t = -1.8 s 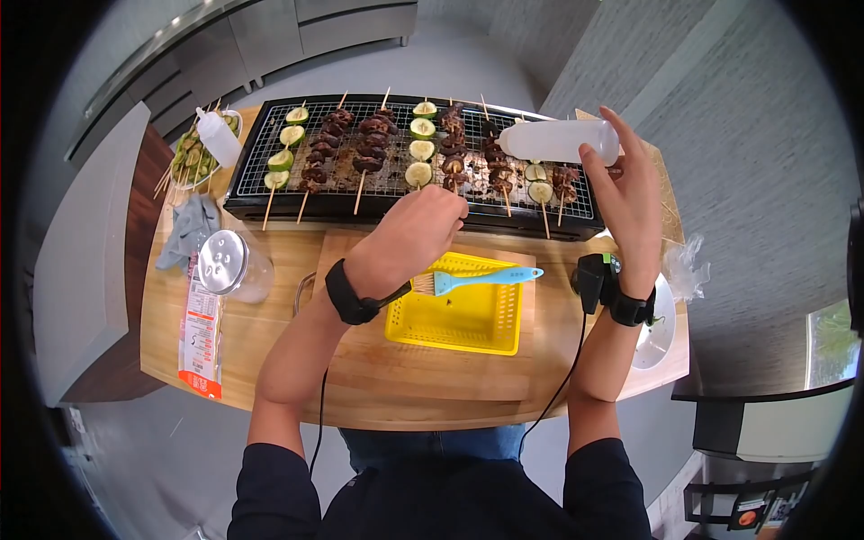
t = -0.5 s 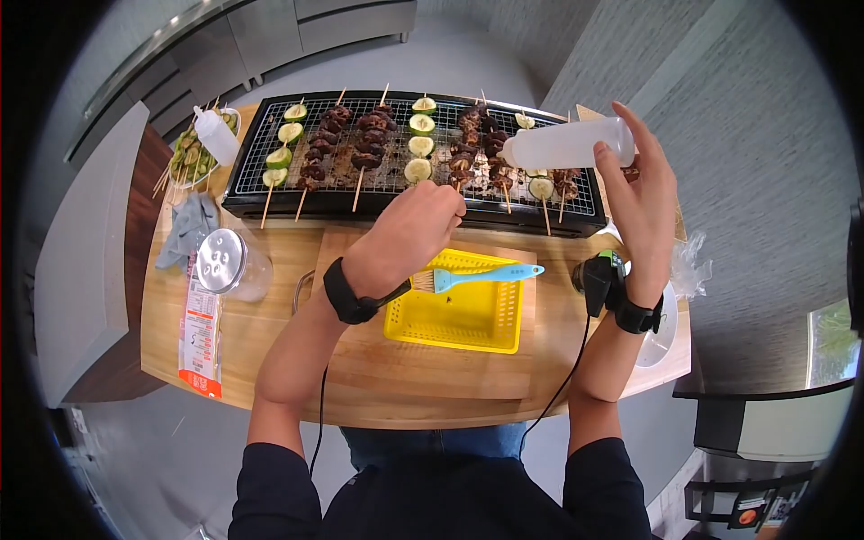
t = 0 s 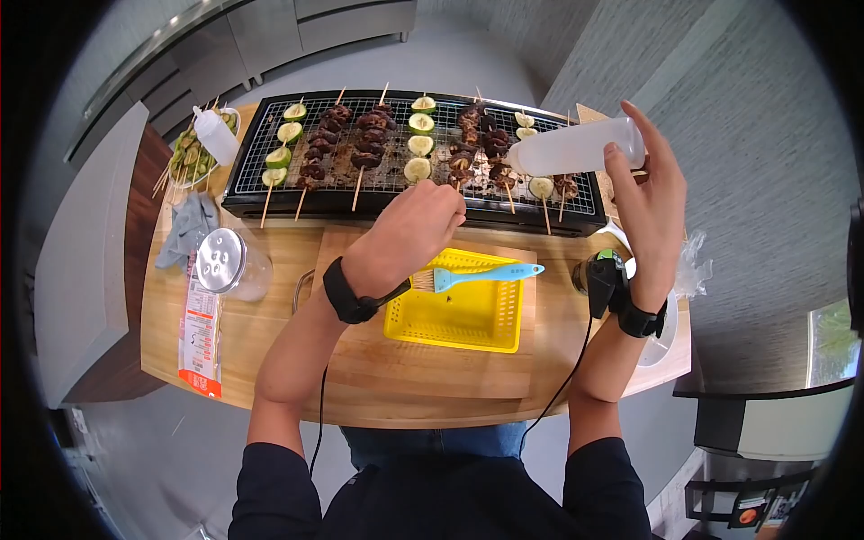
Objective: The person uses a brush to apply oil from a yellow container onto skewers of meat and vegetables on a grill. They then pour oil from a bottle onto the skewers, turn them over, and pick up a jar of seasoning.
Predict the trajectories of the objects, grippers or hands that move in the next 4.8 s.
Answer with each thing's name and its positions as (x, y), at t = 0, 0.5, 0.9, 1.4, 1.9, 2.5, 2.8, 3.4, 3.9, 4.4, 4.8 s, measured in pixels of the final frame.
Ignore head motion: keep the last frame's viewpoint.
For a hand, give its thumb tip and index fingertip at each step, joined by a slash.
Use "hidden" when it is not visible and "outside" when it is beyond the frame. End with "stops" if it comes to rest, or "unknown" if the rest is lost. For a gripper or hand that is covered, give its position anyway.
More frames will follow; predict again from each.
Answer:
translucent squeeze bottle: (574, 148) (575, 156) (538, 148) (542, 153) (554, 145) (539, 141) (537, 134) (537, 121) (535, 111) (570, 116) (610, 147)
left hand: (461, 213)/(458, 208) (459, 210)/(453, 206) (450, 210)/(448, 206) (447, 215)/(455, 199) (451, 218)/(457, 207) (461, 223)/(458, 208) (457, 222)/(456, 210) (459, 217)/(458, 214) (456, 220)/(456, 216) (460, 219)/(461, 207) (435, 190)/(432, 188)
right hand: (614, 149)/(627, 110) (613, 153)/(622, 113) (586, 151)/(595, 107) (585, 154)/(592, 112) (594, 152)/(603, 110) (578, 149)/(587, 106) (579, 140)/(590, 105) (572, 132)/(590, 98) (562, 131)/(579, 98) (601, 126)/(618, 98) (643, 134)/(654, 117)

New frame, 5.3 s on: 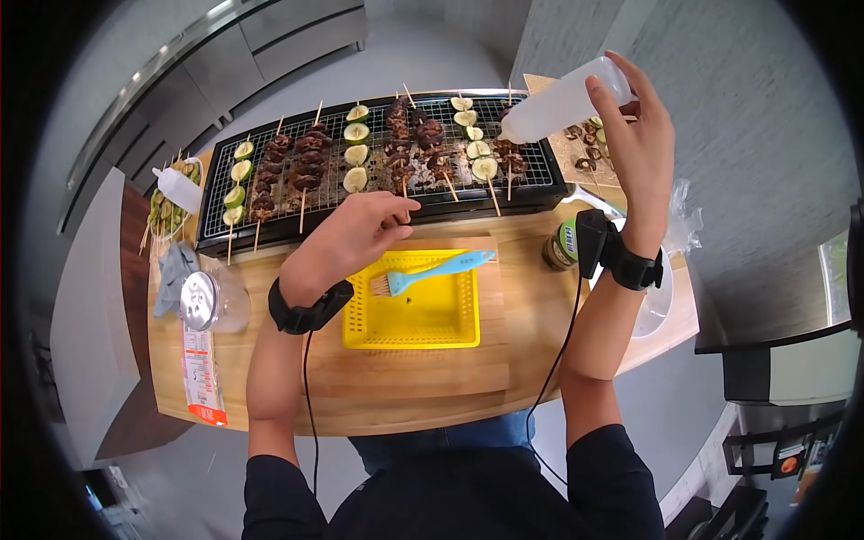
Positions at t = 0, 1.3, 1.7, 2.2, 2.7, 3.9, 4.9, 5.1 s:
translucent squeeze bottle: (563, 103) (491, 112) (506, 115) (639, 137) (620, 188) (610, 195) stops
left hand: (407, 230)/(415, 207) (370, 215)/(372, 198) (365, 244)/(366, 233) (371, 255)/(378, 247) (368, 256)/(373, 246) (294, 204)/(281, 223) (307, 215)/(300, 227) (308, 206)/(305, 216)
right hand: (592, 82)/(610, 63) (550, 87)/(562, 64) (584, 126)/(573, 114) (665, 192)/(627, 155) (601, 202)/(618, 172) (593, 185)/(590, 169) (444, 190)/(456, 202) (451, 187)/(460, 200)

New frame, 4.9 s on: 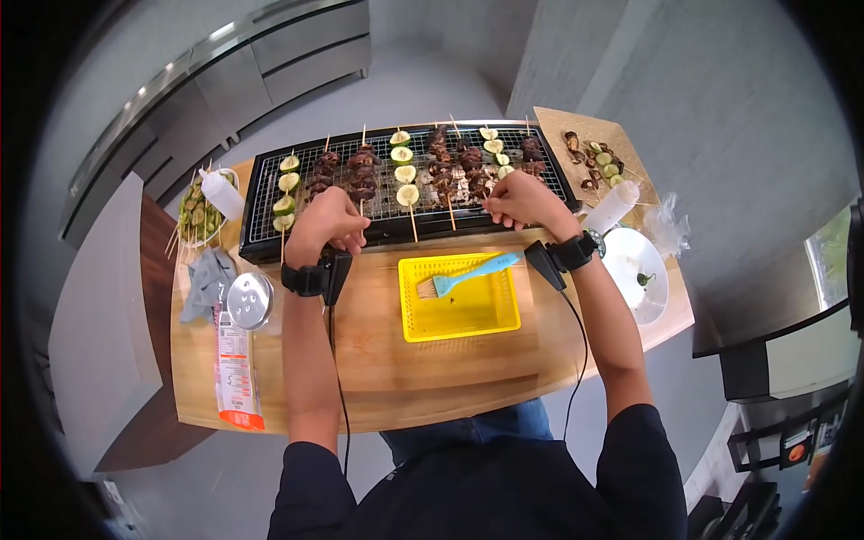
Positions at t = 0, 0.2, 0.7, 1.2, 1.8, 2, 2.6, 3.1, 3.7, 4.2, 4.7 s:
grilled mushroom skewer: (362, 174) (362, 172) (448, 155) (641, 274) (636, 271) stops
grilled mushroom skewer: (440, 163) (440, 163) (440, 163) (440, 163) (440, 163) (440, 163) (440, 163) (441, 165) (472, 164) (571, 261) (633, 281)
grilled mushroom skewer: (473, 167) (474, 164) (580, 173) (685, 273) (647, 277) stops
grilled mushroom skewer: (532, 155) (532, 155) (532, 155) (532, 155) (532, 155) (532, 155) (532, 155) (531, 163) (528, 163) (614, 211) (676, 276)
left hand: (366, 223)/(357, 234) (369, 214)/(362, 224) (458, 229)/(452, 236) (645, 334)/(634, 338) (648, 316)/(636, 321) (644, 315)/(633, 318) (481, 212)/(470, 226) (465, 208)/(458, 221) (493, 229)/(488, 240) (579, 347)/(571, 353) (633, 342)/(628, 347)
right hand: (486, 205)/(494, 215) (493, 202)/(499, 213) (601, 232)/(599, 245) (689, 321)/(686, 326) (657, 318)/(656, 323) (660, 316)/(660, 320) (617, 258)/(618, 263) (542, 201)/(551, 217) (539, 201)/(539, 211) (646, 292)/(646, 303) (687, 333)/(685, 340)

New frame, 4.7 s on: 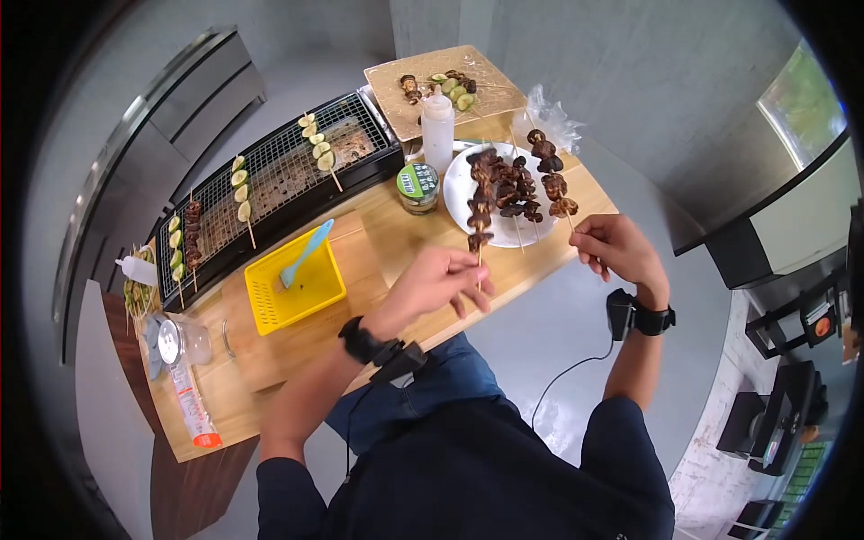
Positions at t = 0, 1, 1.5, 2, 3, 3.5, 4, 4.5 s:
grilled mushroom skewer: (551, 174) (535, 189) stops
zucchini slice skewer: (454, 90) (454, 90) (454, 90) (454, 90) (450, 88) (443, 26) (270, 157) (270, 168)
left hand: (484, 272)/(489, 279) (494, 241)/(478, 265) (489, 251)/(479, 268) (411, 250)/(414, 264) (222, 267)/(232, 272) (214, 279)/(226, 283) (197, 276)/(214, 283) (192, 284)/(205, 283)
right hand: (574, 239)/(578, 248) (532, 237)/(537, 250) (529, 242)/(536, 255) (529, 190)/(536, 202) (489, 119)/(498, 119) (482, 68)/(489, 75) (295, 187)/(303, 191) (288, 213)/(300, 215)

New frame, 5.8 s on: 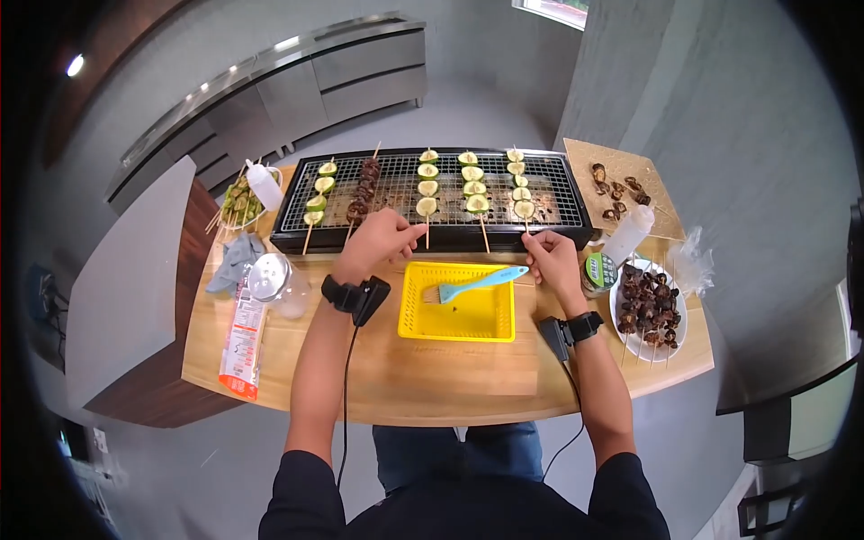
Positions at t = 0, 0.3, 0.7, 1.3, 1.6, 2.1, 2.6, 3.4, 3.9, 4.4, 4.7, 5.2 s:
zucchini slice skewer: (520, 184) (520, 183) (521, 183) (529, 183) (531, 180) (538, 181) (527, 183) stops
left hand: (426, 224)/(412, 246) (433, 231)/(414, 247) (437, 239)/(419, 251) (426, 232)/(417, 248) (420, 229)/(413, 245) (423, 232)/(413, 248) (426, 234)/(415, 251) (418, 220)/(413, 239) (420, 222)/(415, 240) (428, 234)/(418, 247) (431, 238)/(419, 250) (432, 241)/(418, 250)
right hand: (525, 235)/(529, 250) (523, 236)/(528, 249) (525, 237)/(528, 252) (541, 228)/(535, 241) (542, 228)/(536, 240) (542, 229)/(535, 242) (540, 230)/(534, 244) (537, 232)/(534, 249) (534, 233)/(531, 250) (542, 229)/(538, 246) (539, 233)/(537, 250) (534, 236)/(533, 254)

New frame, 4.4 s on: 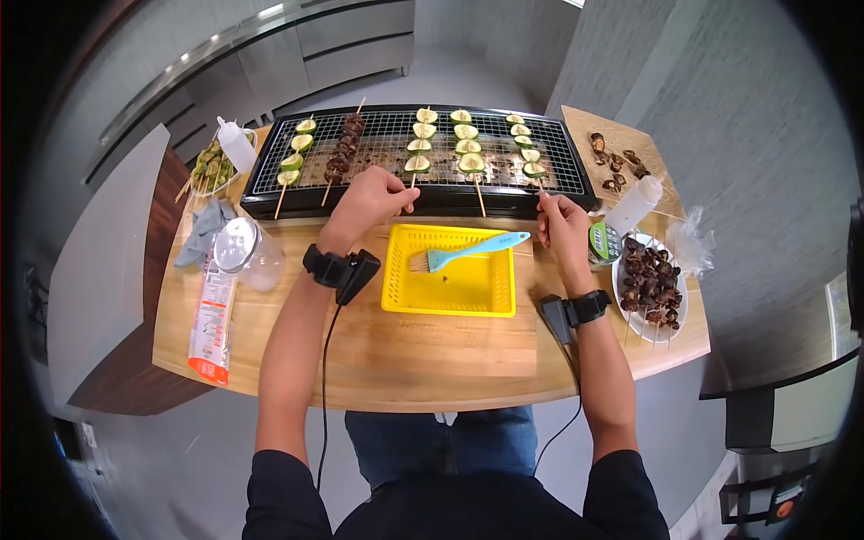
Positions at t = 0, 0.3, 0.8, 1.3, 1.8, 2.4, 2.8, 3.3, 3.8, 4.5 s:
zucchini slice skewer: (421, 142) (422, 142) (421, 145) (419, 144) (419, 144) (419, 144) (404, 136) (388, 144) (406, 143) (405, 144)

